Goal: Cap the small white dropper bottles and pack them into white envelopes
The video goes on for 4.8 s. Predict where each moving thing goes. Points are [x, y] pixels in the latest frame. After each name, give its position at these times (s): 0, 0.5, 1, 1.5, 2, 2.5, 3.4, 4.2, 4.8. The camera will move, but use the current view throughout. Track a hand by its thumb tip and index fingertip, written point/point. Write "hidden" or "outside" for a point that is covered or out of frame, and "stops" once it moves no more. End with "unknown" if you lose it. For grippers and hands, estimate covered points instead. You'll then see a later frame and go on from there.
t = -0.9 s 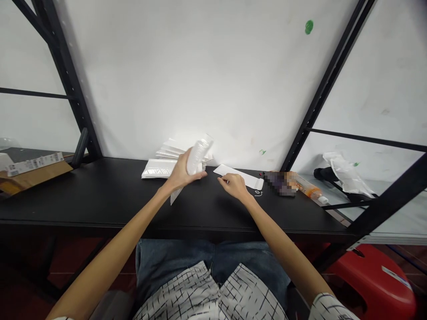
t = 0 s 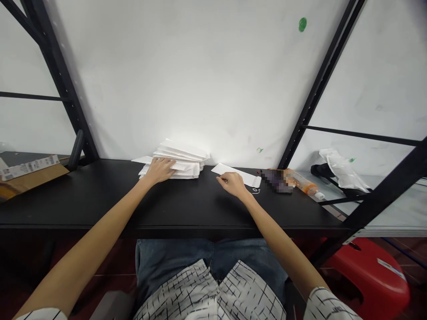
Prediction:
white padded envelope: [185, 148] [185, 148] [185, 148] [185, 148] [172, 154] [168, 149] [170, 148] [179, 149] [179, 149]
left hand: [174, 170]/[176, 163] [173, 175]/[181, 161] [167, 176]/[174, 165] [170, 177]/[173, 165] [171, 177]/[175, 163] [176, 179]/[176, 165] [184, 178]/[181, 163] [218, 185]/[216, 181] [214, 185]/[213, 184]
right hand: [218, 177]/[222, 186] [218, 178]/[222, 186] [228, 171]/[229, 177] [222, 171]/[225, 167] [198, 160]/[194, 156] [179, 160]/[187, 152] [190, 158]/[194, 139] [240, 180]/[240, 177] [242, 179]/[241, 177]

